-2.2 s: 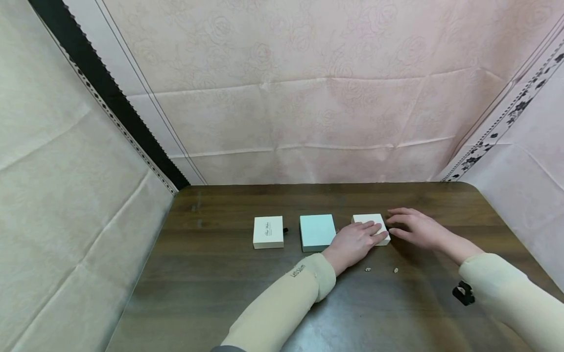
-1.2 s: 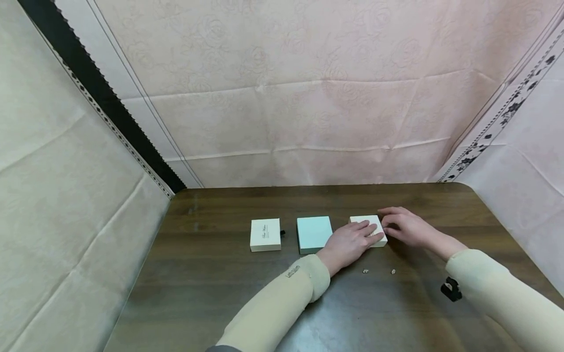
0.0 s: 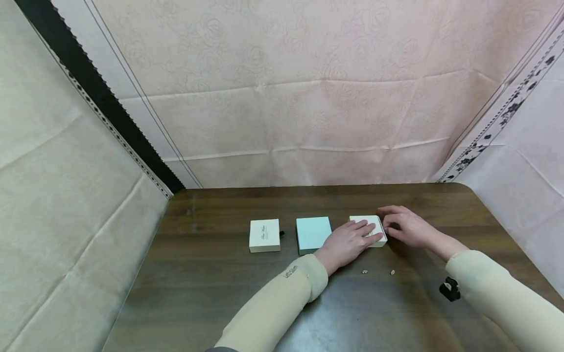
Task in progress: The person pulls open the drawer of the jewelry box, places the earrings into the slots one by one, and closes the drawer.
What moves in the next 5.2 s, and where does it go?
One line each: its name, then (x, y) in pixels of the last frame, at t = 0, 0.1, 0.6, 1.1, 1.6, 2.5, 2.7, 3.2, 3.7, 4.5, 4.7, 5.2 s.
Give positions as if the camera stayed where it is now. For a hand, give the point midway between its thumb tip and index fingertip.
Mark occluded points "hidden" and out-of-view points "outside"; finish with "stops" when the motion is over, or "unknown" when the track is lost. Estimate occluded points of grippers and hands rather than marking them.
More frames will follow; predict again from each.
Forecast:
right hand: (383, 231) (384, 231) (387, 232) (390, 231) (394, 231) (400, 231) (401, 230) (401, 230) stops

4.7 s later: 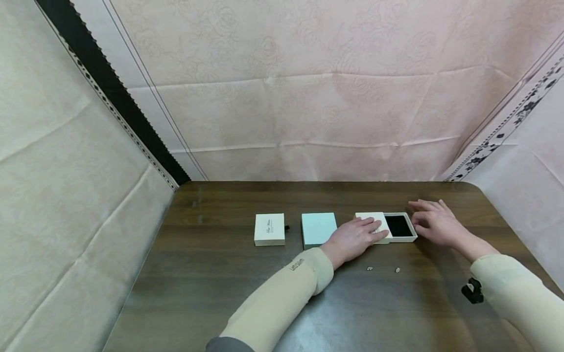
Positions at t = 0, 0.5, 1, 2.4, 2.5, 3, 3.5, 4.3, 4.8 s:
right hand: (413, 228) (412, 228) (412, 228) (391, 249) (389, 254) (380, 273) (373, 272) (367, 273) (369, 274)

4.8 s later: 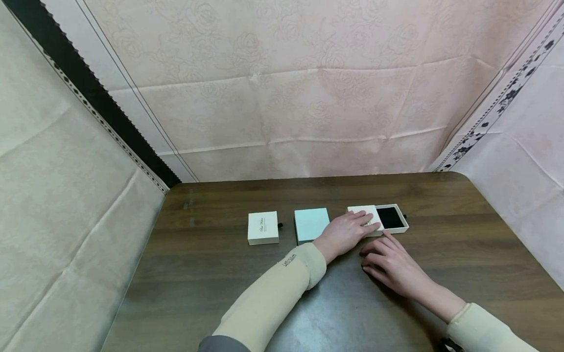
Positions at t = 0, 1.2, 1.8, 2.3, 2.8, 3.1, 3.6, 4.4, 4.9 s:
small stud earring: (362, 267) (393, 228) (392, 216) (385, 215) stops
right hand: (362, 267) (392, 230) (390, 217) (385, 217) stops

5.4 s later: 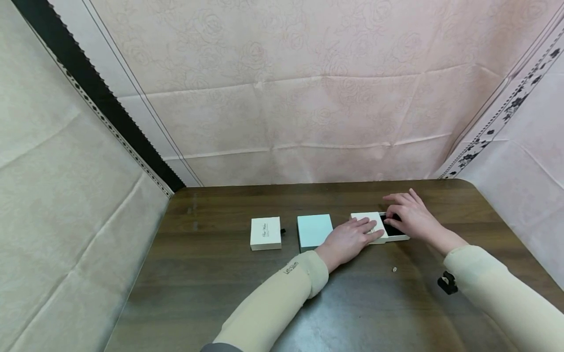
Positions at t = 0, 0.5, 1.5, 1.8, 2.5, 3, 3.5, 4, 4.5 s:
right hand: (386, 220) (390, 221) (395, 249) (397, 261) (391, 266) (389, 267) (389, 269) (391, 267) (394, 268)

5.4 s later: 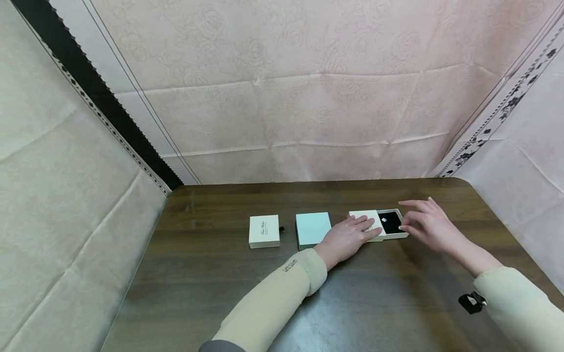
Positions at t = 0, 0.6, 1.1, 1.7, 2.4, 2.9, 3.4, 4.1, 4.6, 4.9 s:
small stud earring: (400, 227) (396, 219) (393, 220) stops
right hand: (402, 230) (397, 220) (392, 221) (391, 222) (391, 220) (391, 218) (391, 217) (406, 213) (405, 219) (403, 221)

